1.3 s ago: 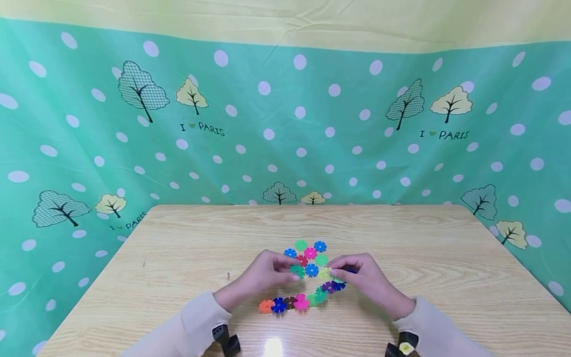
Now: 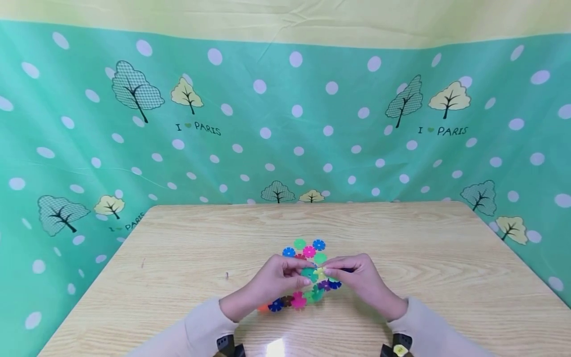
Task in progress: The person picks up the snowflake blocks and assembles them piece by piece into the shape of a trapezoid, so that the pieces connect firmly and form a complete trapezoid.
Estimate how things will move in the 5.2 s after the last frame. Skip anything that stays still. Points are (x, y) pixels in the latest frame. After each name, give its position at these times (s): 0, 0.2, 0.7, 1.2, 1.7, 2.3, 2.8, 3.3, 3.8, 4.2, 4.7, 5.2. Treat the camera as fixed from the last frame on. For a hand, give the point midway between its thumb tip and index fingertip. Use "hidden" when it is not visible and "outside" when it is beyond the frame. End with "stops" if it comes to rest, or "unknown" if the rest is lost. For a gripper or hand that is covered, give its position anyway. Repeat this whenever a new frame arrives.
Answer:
dark green snowflake block: (310, 276) (310, 275) (310, 272) (311, 274) (317, 276) (321, 276) (320, 276) (319, 277) (321, 277) (321, 276) stops
blue snowflake block: (289, 252) (289, 252) (289, 252) (289, 252) (289, 252) (289, 252) (289, 252) (288, 258) (283, 258) (294, 264) (304, 271) (309, 272)
left hand: (312, 277) (312, 277) (307, 277) (308, 280) (297, 268) (284, 251) (286, 254) (287, 259) (282, 260) (291, 264) (300, 272) (305, 273)
right hand: (320, 273) (321, 272) (316, 272) (310, 280) (316, 280) (321, 278) (320, 279) (319, 280) (321, 280) stops

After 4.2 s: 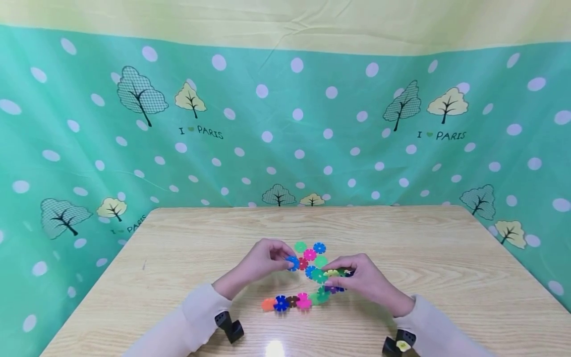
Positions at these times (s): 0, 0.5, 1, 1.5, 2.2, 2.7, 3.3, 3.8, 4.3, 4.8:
multicolored snowflake block chain: (323, 295) (324, 293) (324, 293) (323, 294) (323, 295) (324, 301) (325, 306) (328, 312) (332, 313) (332, 313)
dark green snowflake block: (320, 277) (321, 274) (321, 274) (320, 274) (321, 279) (321, 273) hidden hidden (332, 285) (331, 287)
blue snowflake block: (293, 264) (302, 270) (307, 271) (309, 271) (310, 271) (310, 270) (309, 272) (313, 275) (319, 280) (318, 282)
left hand: (291, 265) (299, 272) (304, 274) (306, 274) (306, 279) (305, 271) (305, 272) (306, 273) (294, 261) (297, 265)

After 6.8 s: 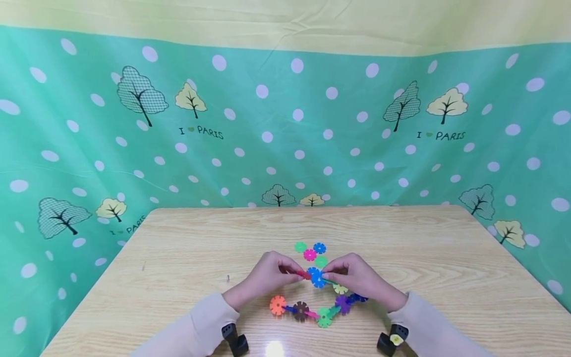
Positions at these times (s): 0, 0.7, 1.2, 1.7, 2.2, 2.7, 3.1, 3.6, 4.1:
multicolored snowflake block chain: (334, 311) (333, 312) (333, 312) (335, 313) (344, 315) (347, 316) stops
blue snowflake block: (319, 280) (318, 279) (318, 277) (319, 278) (321, 280) (323, 282) (323, 282) (326, 289) (328, 290)
red snowflake block: (303, 275) (304, 274) (304, 274) (304, 273) (308, 276) (311, 278) (312, 279) (315, 280) (315, 283)

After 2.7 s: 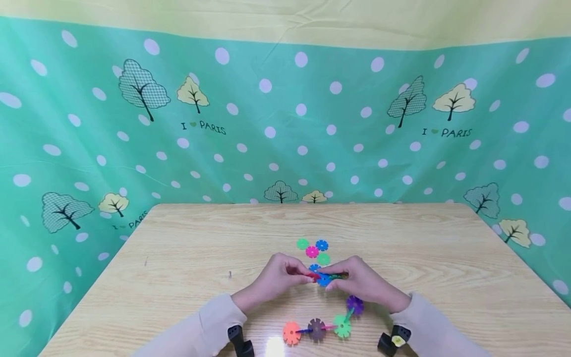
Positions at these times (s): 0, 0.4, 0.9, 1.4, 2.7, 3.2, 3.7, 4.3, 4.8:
blue snowflake block: (314, 268) (314, 268) (314, 268) (314, 268) (310, 270) (303, 270) (305, 277) stops

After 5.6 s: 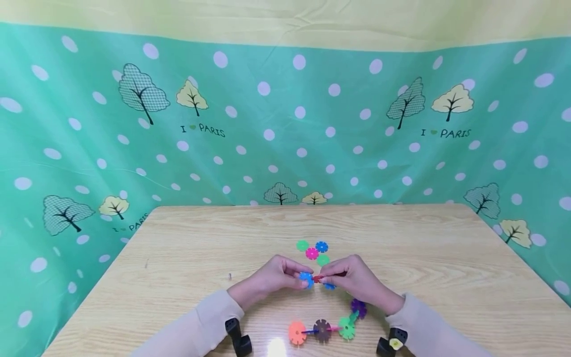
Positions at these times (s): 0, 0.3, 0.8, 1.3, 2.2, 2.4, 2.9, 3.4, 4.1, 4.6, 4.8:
multicolored snowflake block chain: (353, 317) (353, 318) (353, 318) (368, 318) (381, 323) (380, 323) (380, 323) (370, 310) stops
blue snowflake block: (330, 286) (330, 288) (330, 288) (345, 291) (354, 290) (353, 291) (351, 283) (340, 278) (339, 278) (341, 272) hidden
red snowflake block: (318, 279) (318, 281) (318, 281) (333, 285) (344, 290) (344, 290) (341, 282) (330, 274) stops
blue snowflake block: (307, 281) (307, 283) (309, 284) (322, 286) (332, 292) (332, 292) (330, 282) (319, 273) stops
white snowflake block: hidden hidden hidden (329, 272) (331, 275) (331, 277) (316, 282) (304, 270) (304, 270) (308, 269) (311, 269)
left hand: (307, 282) (308, 283) (310, 284) (307, 276) (329, 278) (328, 279) (317, 287) (301, 272) (303, 272) (307, 271) (308, 271)
right hand: (315, 281) (315, 283) (316, 283) (330, 289) (342, 296) (342, 295) (339, 287) (327, 279) (326, 277) (318, 275) (318, 279)

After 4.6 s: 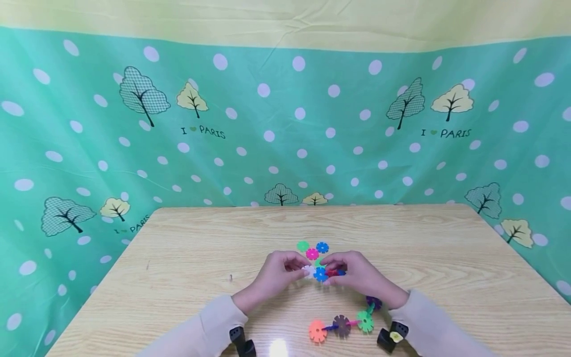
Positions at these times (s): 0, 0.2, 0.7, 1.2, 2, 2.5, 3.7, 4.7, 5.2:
blue snowflake block: (320, 274) (322, 275) (322, 275) (324, 277) (331, 284) stops
white snowflake block: (309, 270) (311, 269) (312, 271) (314, 274) (320, 279) stops
light green snowflake block: (303, 246) (303, 246) (303, 246) (303, 246) (303, 246) (302, 246) (293, 263) (310, 278) (311, 281)
left hand: (307, 271) (309, 272) (309, 275) (312, 277) (302, 257) (300, 247) (293, 264) (309, 277) (308, 279)

